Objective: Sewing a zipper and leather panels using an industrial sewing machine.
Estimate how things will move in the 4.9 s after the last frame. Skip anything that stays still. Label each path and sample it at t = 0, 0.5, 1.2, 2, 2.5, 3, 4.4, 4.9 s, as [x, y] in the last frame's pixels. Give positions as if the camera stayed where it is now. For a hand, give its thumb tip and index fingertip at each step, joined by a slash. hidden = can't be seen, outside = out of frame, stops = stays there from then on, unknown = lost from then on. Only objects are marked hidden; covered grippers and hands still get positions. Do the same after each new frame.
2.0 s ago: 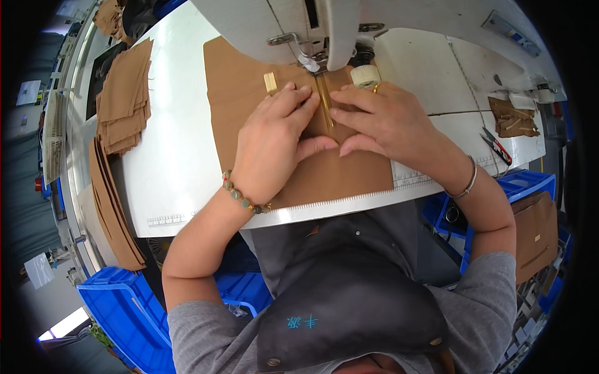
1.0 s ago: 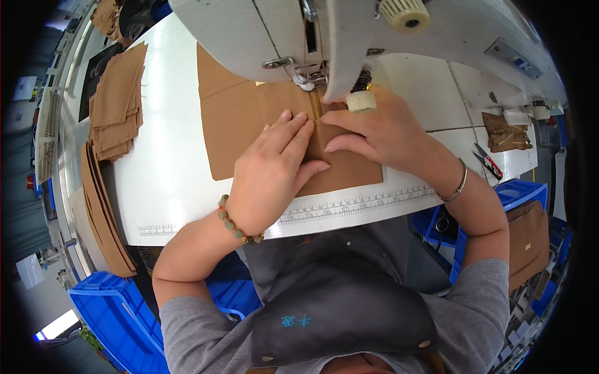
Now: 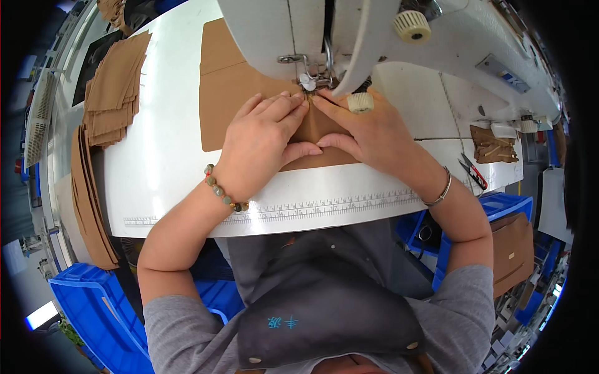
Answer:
brown leather panel with gold zipper: [279, 86] [273, 83] [271, 81] [278, 82] [271, 78] [265, 75] [362, 112] [372, 107]
left hand: [315, 151]/[302, 103] [314, 145]/[302, 98] [315, 146]/[305, 99] [314, 141]/[303, 99] [320, 138]/[308, 97] [320, 138]/[307, 97] [288, 154]/[316, 136] [304, 149]/[309, 139]
right hand: [325, 145]/[317, 100] [326, 138]/[325, 103] [325, 133]/[324, 101] [352, 124]/[356, 103] unknown

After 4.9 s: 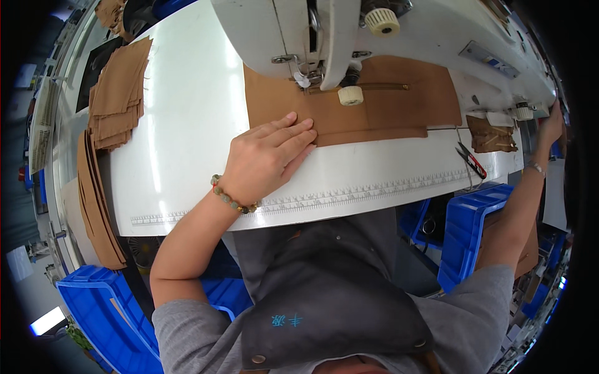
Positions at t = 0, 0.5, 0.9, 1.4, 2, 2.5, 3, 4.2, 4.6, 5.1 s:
brown leather panel with gold zipper: [367, 101] [368, 102] [366, 101] [366, 100] [384, 113] [385, 113] [372, 115] [337, 99] [329, 104] [337, 96]
left hand: [303, 144]/[308, 134] [305, 146]/[309, 134] [326, 133]/[344, 100] [326, 108]/[337, 87] [345, 122]/[352, 114] [346, 124]/[358, 108] [311, 131]/[325, 106] [282, 129]/[298, 99] [286, 125]/[304, 97] [295, 121]/[307, 97]

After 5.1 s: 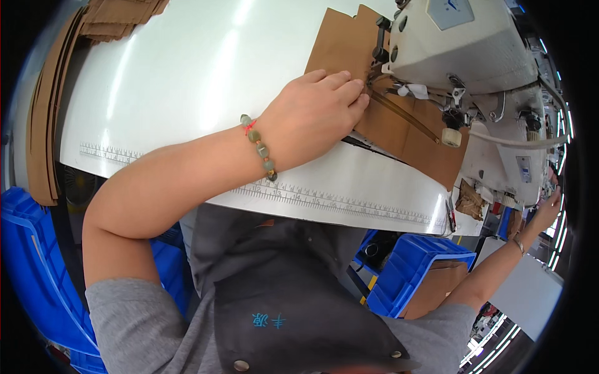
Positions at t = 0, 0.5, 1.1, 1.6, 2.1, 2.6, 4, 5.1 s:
brown leather panel with gold zipper: [393, 112] [392, 109] [391, 107] [391, 112] [402, 119] [401, 118] [406, 116] [361, 169]
left hand: [338, 110]/[362, 94] [341, 114]/[361, 96] [342, 117]/[361, 97] [345, 121]/[365, 98] [340, 122]/[349, 98] [341, 121]/[350, 98] [342, 109]/[346, 92] [337, 144]/[351, 96]
right hand: [557, 193]/[554, 191] [538, 205]/[532, 201] [530, 202]/[529, 198] [522, 220]/[521, 213] [359, 125]/[372, 103] [355, 125]/[367, 107] [368, 114]/[377, 103] [348, 152]/[361, 110]

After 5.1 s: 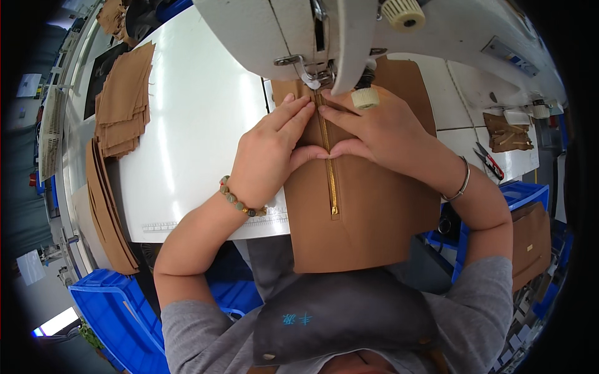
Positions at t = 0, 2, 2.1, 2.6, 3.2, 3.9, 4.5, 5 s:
brown leather panel with gold zipper: [354, 164] [353, 163] [355, 160] [356, 156] [355, 155] [355, 153] [380, 153] [377, 155]
left hand: [322, 152]/[308, 105] [323, 158]/[314, 110] [324, 161]/[315, 115] [271, 178]/[270, 154] [323, 219]/[326, 207] [323, 221]/[328, 213] [330, 223]/[330, 217] [330, 226]/[331, 224]
right hand: [335, 154]/[326, 111] [340, 165]/[335, 110] [344, 199]/[337, 152] [360, 242]/[337, 216] [380, 238]/[345, 215] [381, 236]/[346, 211] [446, 163]/[433, 144] [419, 174]/[411, 153]

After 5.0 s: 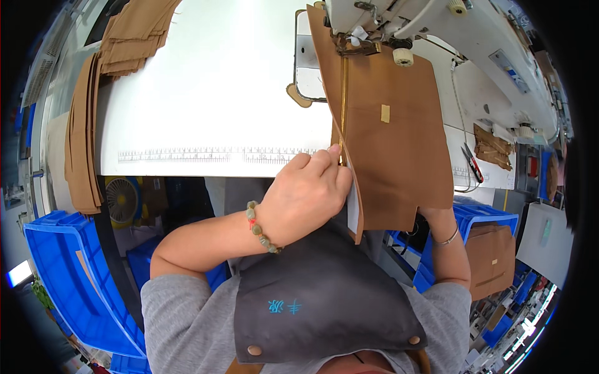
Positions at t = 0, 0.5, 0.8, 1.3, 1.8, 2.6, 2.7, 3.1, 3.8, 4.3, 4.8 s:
brown leather panel with gold zipper: [379, 129] [382, 125] [382, 123] [375, 126] [360, 127] [361, 124] [358, 125] [357, 123] [356, 121] [358, 117] [359, 109]
left hand: [327, 182]/[329, 179] [320, 183]/[335, 164] [316, 189]/[330, 172] [316, 189]/[328, 175] [311, 200]/[324, 183] [316, 152]/[326, 111] [315, 155]/[326, 108] [324, 156]/[337, 77] [329, 155]/[339, 76] [330, 145]/[337, 69] [331, 142]/[332, 79]
right hand: [410, 159]/[405, 141] [404, 99]/[398, 85] [410, 87]/[404, 76] [438, 69]/[436, 62] [332, 186]/[331, 150] [342, 166]/[347, 128] [342, 152]/[350, 108] [342, 156]/[347, 106] [349, 154]/[348, 108] [347, 147]/[349, 102] [348, 139]/[347, 93]

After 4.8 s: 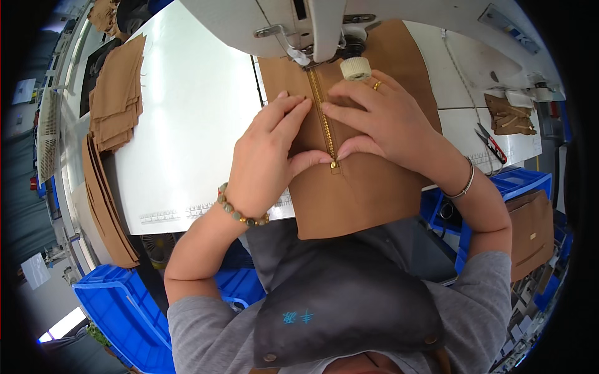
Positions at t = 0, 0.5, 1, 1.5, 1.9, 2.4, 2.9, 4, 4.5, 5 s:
brown leather panel with gold zipper: [346, 122] [347, 120] [342, 102] [344, 100] [344, 100] [346, 97] [345, 88] [345, 100] [345, 100] [340, 85]
left hand: [325, 165]/[306, 99] [325, 178]/[314, 112] [321, 139]/[306, 78] [314, 142]/[301, 99] [308, 144]/[310, 114] [298, 194]/[307, 155] [302, 153]/[312, 136] [271, 149]/[268, 138] [326, 182]/[318, 127] [325, 150]/[311, 95]
right hand: [343, 157]/[328, 108] [345, 181]/[332, 120] [334, 145]/[322, 87] [336, 144]/[329, 112] [337, 152]/[325, 118] [325, 194]/[320, 138] [357, 149]/[343, 125] [331, 165]/[326, 132] [345, 167]/[337, 141] [337, 138]/[332, 115]

